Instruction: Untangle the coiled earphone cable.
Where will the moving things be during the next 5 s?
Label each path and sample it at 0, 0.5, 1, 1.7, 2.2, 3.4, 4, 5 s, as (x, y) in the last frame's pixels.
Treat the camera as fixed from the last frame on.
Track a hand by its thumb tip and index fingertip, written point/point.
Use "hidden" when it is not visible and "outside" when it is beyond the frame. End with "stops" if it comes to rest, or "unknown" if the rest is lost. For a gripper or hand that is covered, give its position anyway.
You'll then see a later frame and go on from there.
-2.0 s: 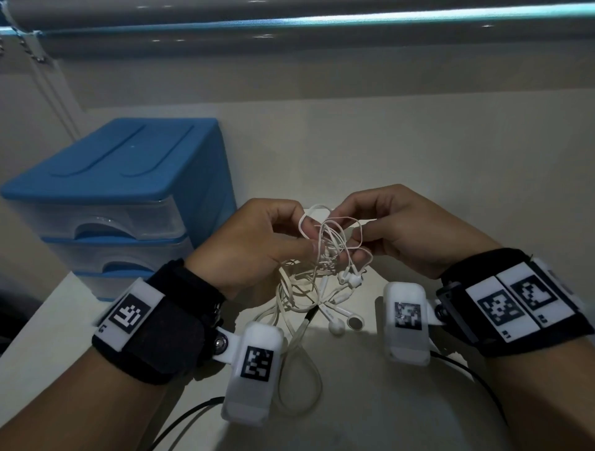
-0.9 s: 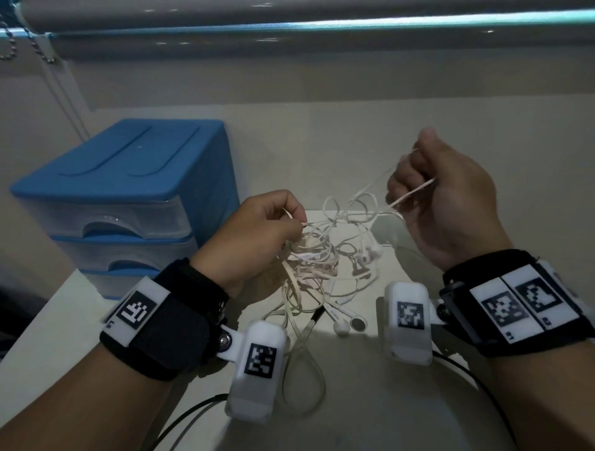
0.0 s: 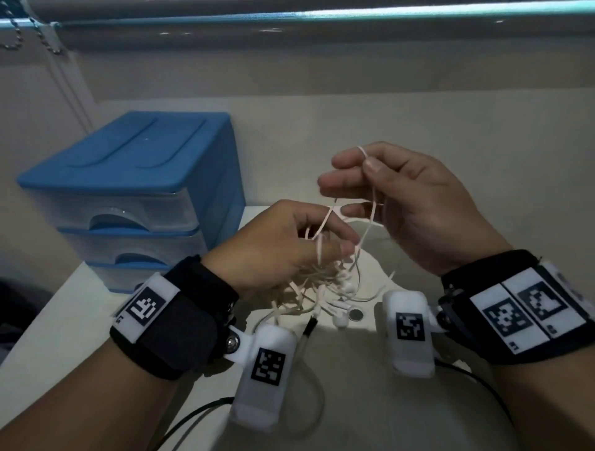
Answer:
tangled white earphones: (327, 274) (312, 262) (311, 264) (310, 265) (309, 262) (310, 261) stops
left hand: (351, 247)/(355, 240) (329, 211)/(327, 230) (327, 202)/(331, 221) (328, 206)/(330, 222) (322, 208)/(327, 217) (323, 208)/(329, 214) (325, 204)/(324, 196) (306, 192)/(315, 195)
right hand: (366, 164)/(339, 165) (391, 166)/(393, 145) (339, 204)/(341, 209) (337, 212)/(332, 206) (442, 145)/(443, 140) (420, 134)/(429, 146) (394, 165)/(400, 178) (455, 147)/(459, 153)

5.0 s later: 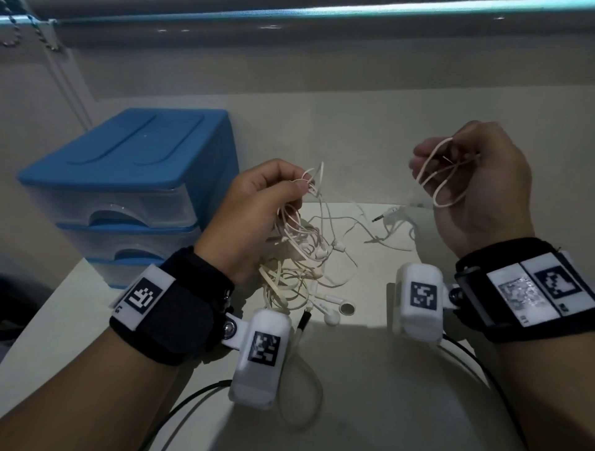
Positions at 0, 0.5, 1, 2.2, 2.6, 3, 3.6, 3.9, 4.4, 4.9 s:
left hand: (302, 189)/(311, 191) (312, 191)/(320, 195) (315, 192)/(327, 198) (313, 180)/(319, 192) (316, 176)/(332, 176) (330, 194)/(338, 185) (318, 186)/(317, 188) (319, 187)/(318, 186) (327, 191)/(325, 191) (326, 194)/(324, 192)
right hand: (450, 143)/(453, 150) (386, 179)/(372, 149) (370, 176)/(366, 186) (351, 190)/(350, 206) (359, 178)/(354, 192) (350, 186)/(345, 193) (343, 186)/(352, 211) (344, 199)/(348, 168) (331, 196)/(333, 193) (355, 177)/(354, 188)

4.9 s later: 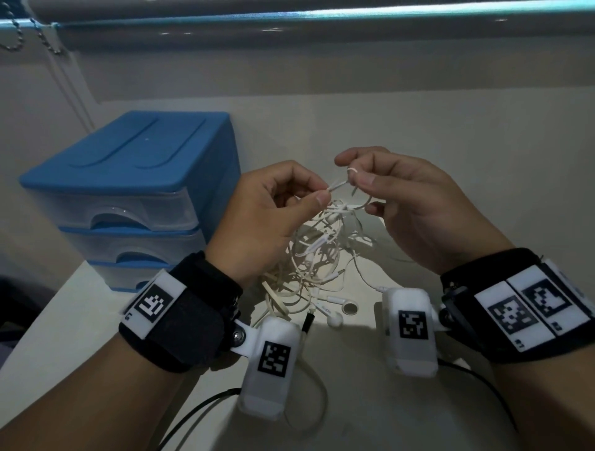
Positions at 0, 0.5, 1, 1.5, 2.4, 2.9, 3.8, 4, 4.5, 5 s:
tangled white earphones: (316, 253) (317, 255) (313, 255) (316, 256) (315, 258) (318, 255) (314, 257) (313, 257) (311, 260) (304, 257)
left hand: (328, 196)/(326, 194) (330, 199)/(327, 196) (319, 190)/(319, 191) (330, 205)/(324, 195) (323, 200)/(316, 195) (316, 210)/(321, 184) (319, 190)/(330, 191) (322, 193)/(327, 183) (343, 199)/(335, 214) (314, 189)/(317, 191)
right hand: (357, 180)/(356, 191) (366, 167)/(357, 181) (353, 192)/(356, 187) (354, 177)/(355, 174) (405, 165)/(404, 180) (392, 165)/(382, 180) (390, 154)/(399, 154) (401, 145)/(412, 146) (358, 167)/(364, 168) (418, 138)/(421, 142)

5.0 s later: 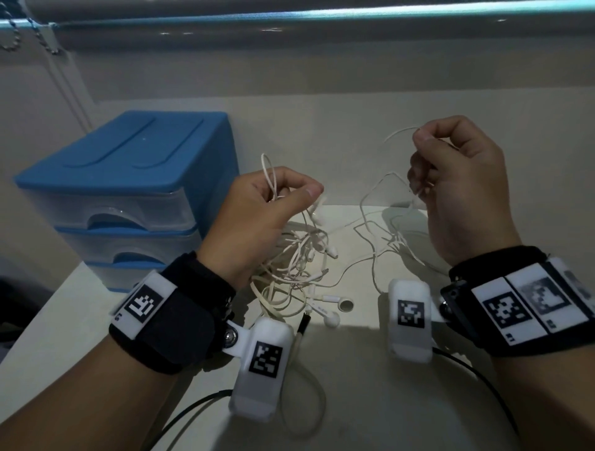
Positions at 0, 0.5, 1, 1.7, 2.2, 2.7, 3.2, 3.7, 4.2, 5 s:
tangled white earphones: (302, 258) (299, 260) (299, 262) (303, 255) (298, 258) (296, 260) (291, 262) stops
left hand: (312, 189)/(316, 191) (304, 187)/(312, 174) (305, 190)/(313, 171) (304, 217)/(310, 170) (286, 214)/(304, 180) (285, 213)/(314, 199) (291, 200)/(317, 211) (282, 198)/(305, 190) (283, 195)/(308, 183) (288, 199)/(307, 160)
right hand: (416, 139)/(420, 142) (388, 167)/(390, 168) (337, 216)/(334, 223) (343, 282)/(332, 273) (347, 264)/(361, 272) (359, 164)/(356, 185) (411, 89)/(401, 109) (420, 123)/(413, 150) (320, 247)/(316, 225) (294, 220)/(284, 197)

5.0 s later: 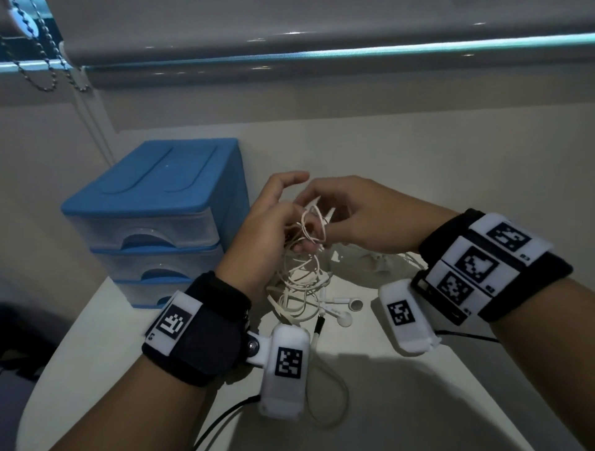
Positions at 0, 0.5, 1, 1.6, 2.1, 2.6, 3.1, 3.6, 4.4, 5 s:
tangled white earphones: (305, 270) (297, 281) (294, 303) (294, 292) (316, 248) (325, 247) (326, 251) (335, 253) (322, 246) (322, 244)
left hand: (302, 213)/(316, 177) (312, 223)/(330, 197) (316, 225)/(332, 202) (310, 207)/(333, 215) (312, 195)/(332, 214) (302, 176)/(325, 206) (314, 205)/(320, 213) (345, 250)/(337, 245) (322, 214)/(319, 218) (327, 212)/(326, 209)
right hand: (306, 231)/(295, 211) (326, 283)/(319, 283) (317, 303)/(316, 311) (336, 332)/(309, 327) (334, 217)/(341, 218) (333, 179)/(336, 191) (343, 177)/(343, 188) (374, 160)/(373, 170) (368, 180)/(354, 200) (356, 193)/(348, 179)

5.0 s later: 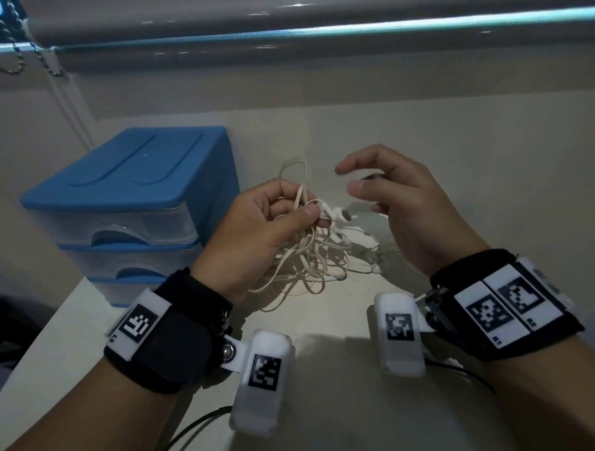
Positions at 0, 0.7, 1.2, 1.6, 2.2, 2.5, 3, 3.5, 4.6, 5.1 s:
tangled white earphones: (311, 244) (320, 241) (320, 244) (320, 249) (318, 247) (319, 244) (320, 247) (317, 245) (331, 243) (341, 238)
left hand: (316, 209)/(316, 206) (295, 193)/(308, 205) (303, 179)/(268, 223) (316, 203)/(323, 177) (271, 167)/(283, 171) (266, 161)/(280, 166) (316, 199)/(317, 189) (298, 182)/(306, 192) (327, 206)/(307, 157) (326, 231)/(334, 223)
right hand: (349, 189)/(341, 172) (369, 178)/(369, 186) (364, 180)/(368, 187) (356, 180)/(360, 190) (359, 208)/(359, 219) (363, 207)/(364, 215) (360, 182)/(355, 194) (365, 191)/(353, 198) (355, 176)/(349, 179) (405, 141)/(405, 131)

